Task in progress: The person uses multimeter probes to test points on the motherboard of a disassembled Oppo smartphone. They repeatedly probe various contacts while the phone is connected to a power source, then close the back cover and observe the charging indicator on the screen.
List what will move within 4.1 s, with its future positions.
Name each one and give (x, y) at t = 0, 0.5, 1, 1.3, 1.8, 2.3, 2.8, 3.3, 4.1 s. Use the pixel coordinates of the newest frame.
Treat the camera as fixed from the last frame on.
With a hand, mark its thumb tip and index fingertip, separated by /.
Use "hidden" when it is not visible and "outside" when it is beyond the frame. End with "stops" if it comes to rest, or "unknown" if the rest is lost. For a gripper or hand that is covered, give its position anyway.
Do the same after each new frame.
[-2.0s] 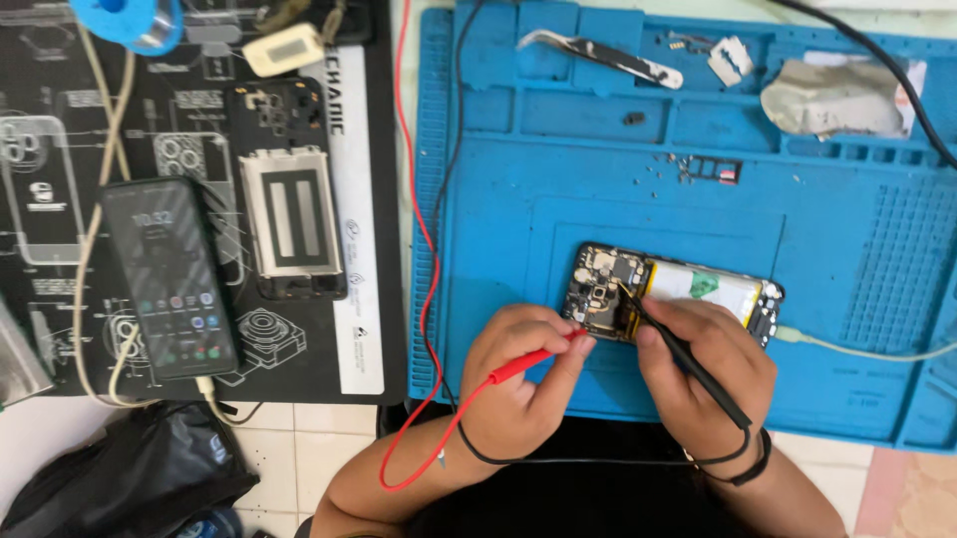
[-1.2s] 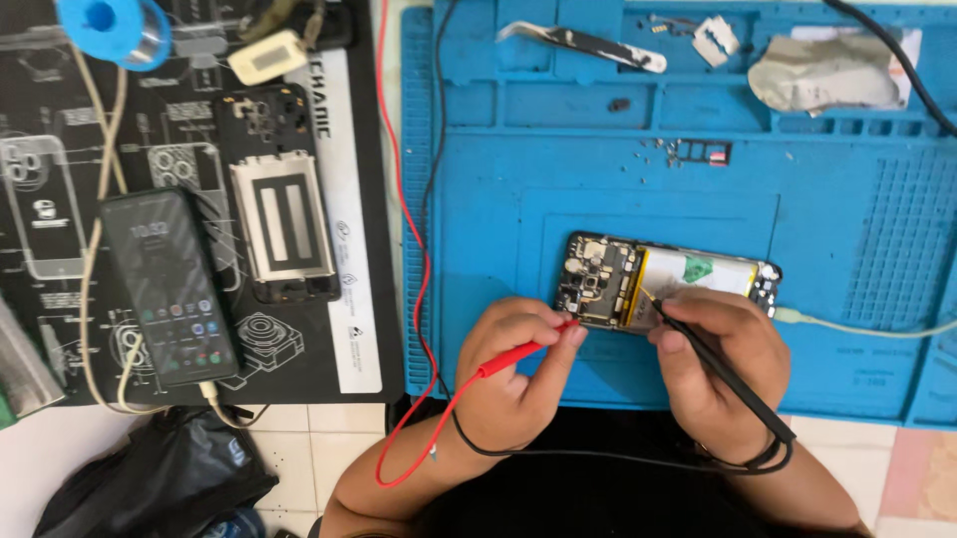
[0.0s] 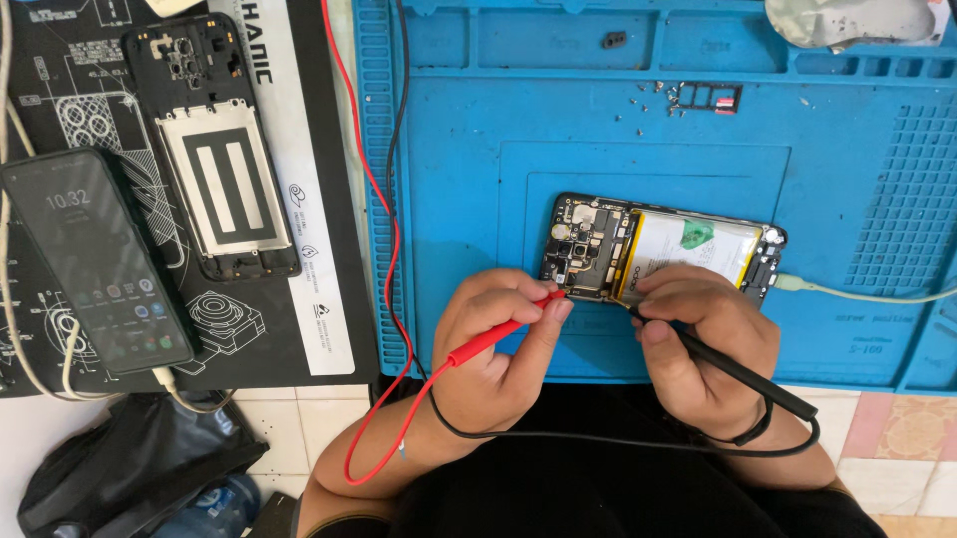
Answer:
red multimeter probe: (502, 330) (504, 334) (506, 333) (506, 332) (507, 330) (477, 338) (491, 373) (508, 361) (497, 360)
black multimeter probe: (724, 362) (721, 361) (714, 360) (714, 359) (710, 357) (729, 297) (811, 273) (827, 196) (733, 323)
disassembled Oppo smartphone: (662, 257) (662, 257) (662, 257) (662, 257) (662, 257) (660, 259) (703, 220) (719, 176) (681, 251)
left hand: (563, 307)/(530, 304) (566, 309)/(535, 304) (566, 309)/(535, 304) (566, 311)/(534, 306) (566, 308)/(534, 304) (542, 317)/(504, 318) (557, 327)/(505, 351) (572, 316)/(523, 335) (565, 323)/(517, 336)
right hand: (648, 313)/(656, 305) (643, 309)/(651, 303) (633, 311)/(646, 302) (634, 309)/(648, 300) (629, 308)/(645, 297) (674, 328)/(709, 255) (766, 245)/(786, 222) (809, 152)/(820, 141) (697, 309)/(712, 286)

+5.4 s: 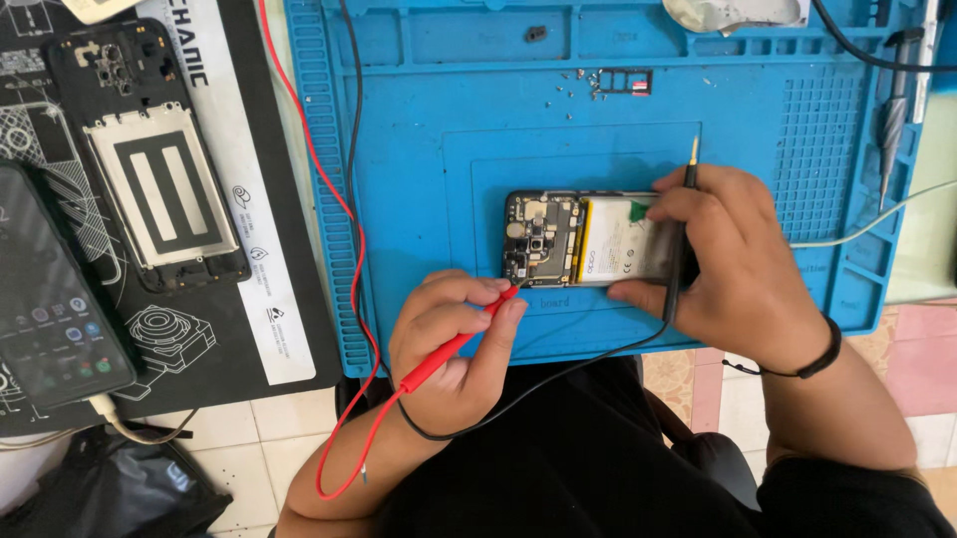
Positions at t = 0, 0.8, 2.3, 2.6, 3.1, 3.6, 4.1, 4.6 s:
red multimeter probe: (456, 342) (402, 339) (482, 335) stops
black multimeter probe: (679, 239) (686, 384) (685, 309) (675, 303) (662, 288) (653, 289) stops
disassembled Oppo smartphone: (616, 239) (612, 335) (608, 237) stops
left hand: (517, 304)/(482, 312) (468, 305)/(415, 309) (537, 310)/(507, 312) (536, 307)/(502, 306) (532, 303)/(502, 303) (535, 307)/(502, 307) stops
right hand: (617, 294)/(656, 212) (643, 366)/(650, 367) (639, 282)/(612, 229) (620, 262)/(611, 240) (610, 249)/(626, 232) (591, 248)/(615, 234) (589, 248)/(613, 234) (588, 248)/(607, 232)

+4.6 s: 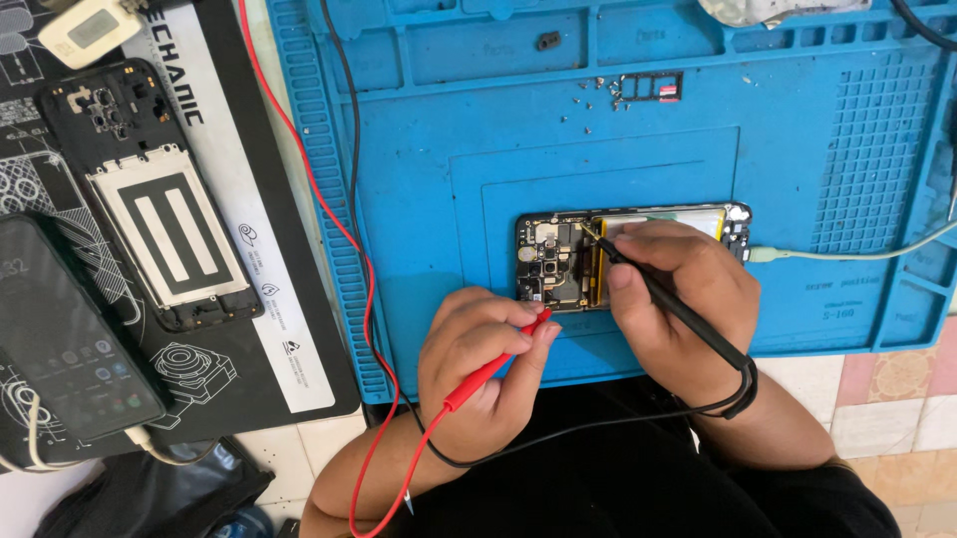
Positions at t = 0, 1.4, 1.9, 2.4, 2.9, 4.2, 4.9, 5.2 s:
red multimeter probe: (496, 363) (504, 346) stops
black multimeter probe: (676, 305) (678, 289) (668, 287) (668, 291) (669, 305) (638, 294) stops
left hand: (557, 331)/(521, 334) (559, 319)/(525, 323) stops
right hand: (611, 261)/(632, 245) (615, 249)/(649, 244) (609, 249)/(638, 246) (607, 249)/(638, 240) (603, 263)/(630, 253) (580, 259)/(607, 249) stops

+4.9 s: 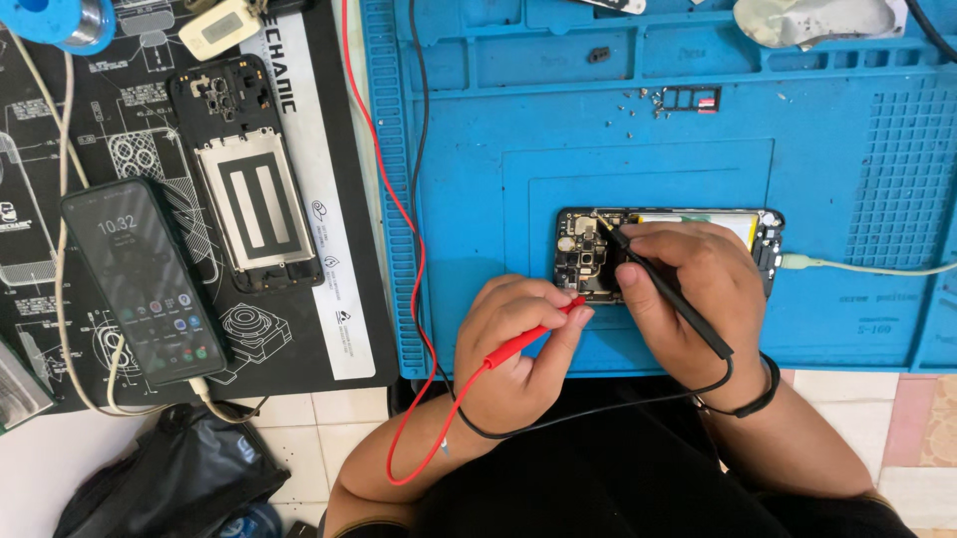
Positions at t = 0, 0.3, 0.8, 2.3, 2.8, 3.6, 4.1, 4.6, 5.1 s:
black multimeter probe: (673, 297) (671, 297) (666, 297) (701, 351) (683, 312) (665, 299) (661, 304) (658, 301) (719, 299)
right hand: (619, 262)/(644, 249) (621, 261)/(644, 252) (617, 260)/(645, 253) (626, 318)/(644, 319) (627, 279)/(653, 263) (608, 273)/(632, 251) (608, 271)/(634, 253) (606, 267)/(629, 252) (669, 279)/(684, 242)

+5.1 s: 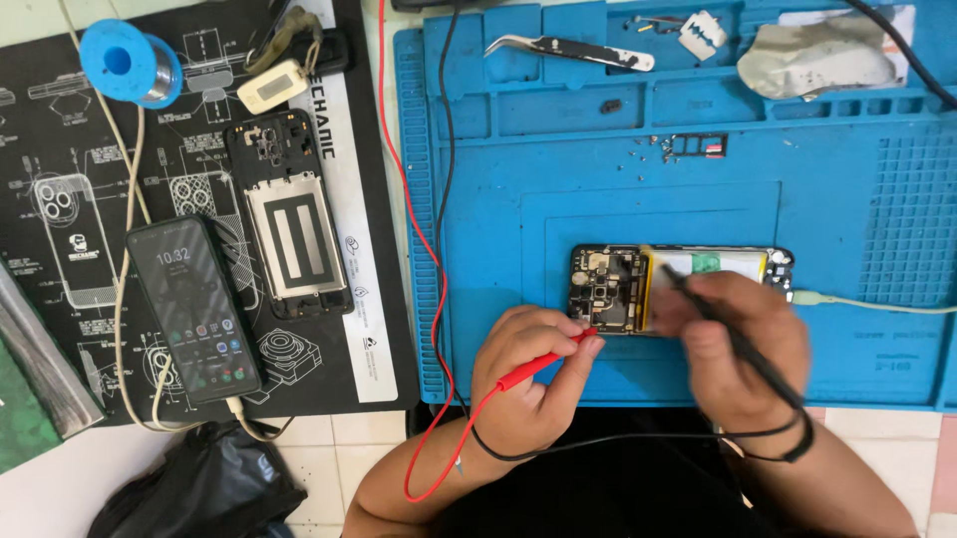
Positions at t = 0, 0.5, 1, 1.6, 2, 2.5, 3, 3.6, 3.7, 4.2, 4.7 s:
red multimeter probe: (544, 360) (513, 374) (464, 368) (467, 380) (466, 379) (470, 369) (515, 384) (541, 382) (541, 381) (511, 384) (509, 380)
black multimeter probe: (733, 336) (755, 294) (808, 444) (790, 501) (800, 478) (757, 291) (819, 330) (750, 402) (752, 405) (742, 415) (726, 403)
disassembled Oppo smartphone: (680, 291) (680, 290) (686, 371) (678, 402) (679, 393) (672, 305) (680, 301) stops
left hand: (598, 342)/(568, 342) (569, 347)/(531, 352) (518, 343)/(473, 345) (524, 354)/(482, 353) (521, 351)/(479, 352) (528, 348)/(487, 348) (579, 362)/(545, 364) (599, 360)/(568, 357) (599, 361)/(568, 357) (577, 359)/(543, 361) (572, 354)/(538, 357)
right hand: (682, 316)/(697, 280) (685, 340)/(723, 270) (723, 392)/(752, 405) (693, 443)/(728, 460) (697, 431)/(738, 437) (698, 292)/(721, 266) (741, 324)/(775, 249) (693, 349)/(697, 325) (695, 354)/(699, 333) (673, 357)/(692, 339) (652, 357)/(677, 338)

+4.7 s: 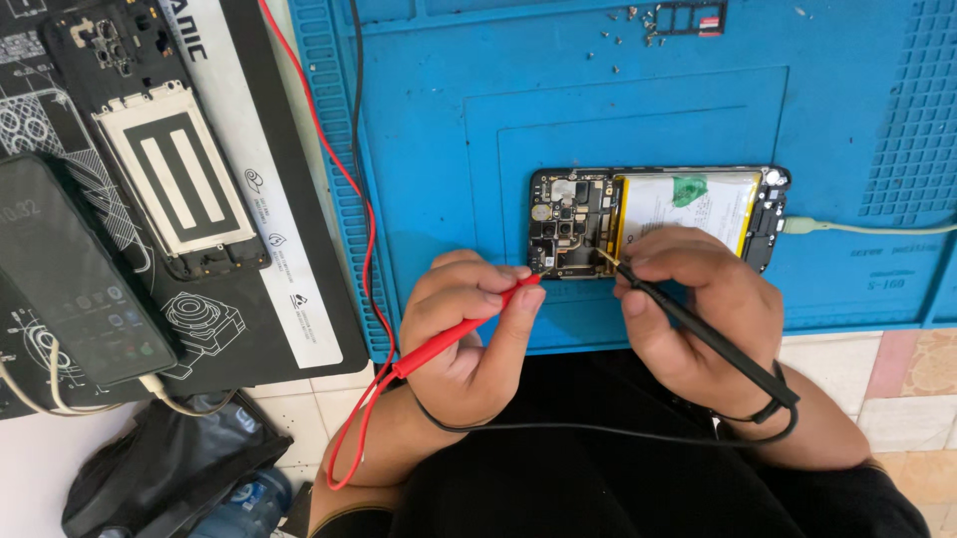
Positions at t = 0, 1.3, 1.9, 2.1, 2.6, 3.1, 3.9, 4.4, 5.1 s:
red multimeter probe: (465, 326) (485, 313) (484, 312) (492, 312) (498, 312) (499, 301) (496, 308) (496, 308) (501, 299)
black multimeter probe: (704, 332) (692, 327) (697, 301) (706, 287) (694, 287) (686, 281) (677, 287) (670, 268) (659, 266)
left hand: (536, 290)/(496, 298) (549, 277)/(514, 281) (549, 276)/(514, 278) (555, 275)/(518, 278) (561, 277)/(523, 279) (559, 272)/(521, 272) stops
right hand: (625, 287)/(652, 265) (609, 273)/(647, 256) (616, 259)/(659, 240) (618, 244)/(658, 226) (615, 242)/(653, 226) (612, 236)/(646, 222) (601, 248)/(635, 229) (592, 233)/(628, 214) (585, 230)/(617, 210)

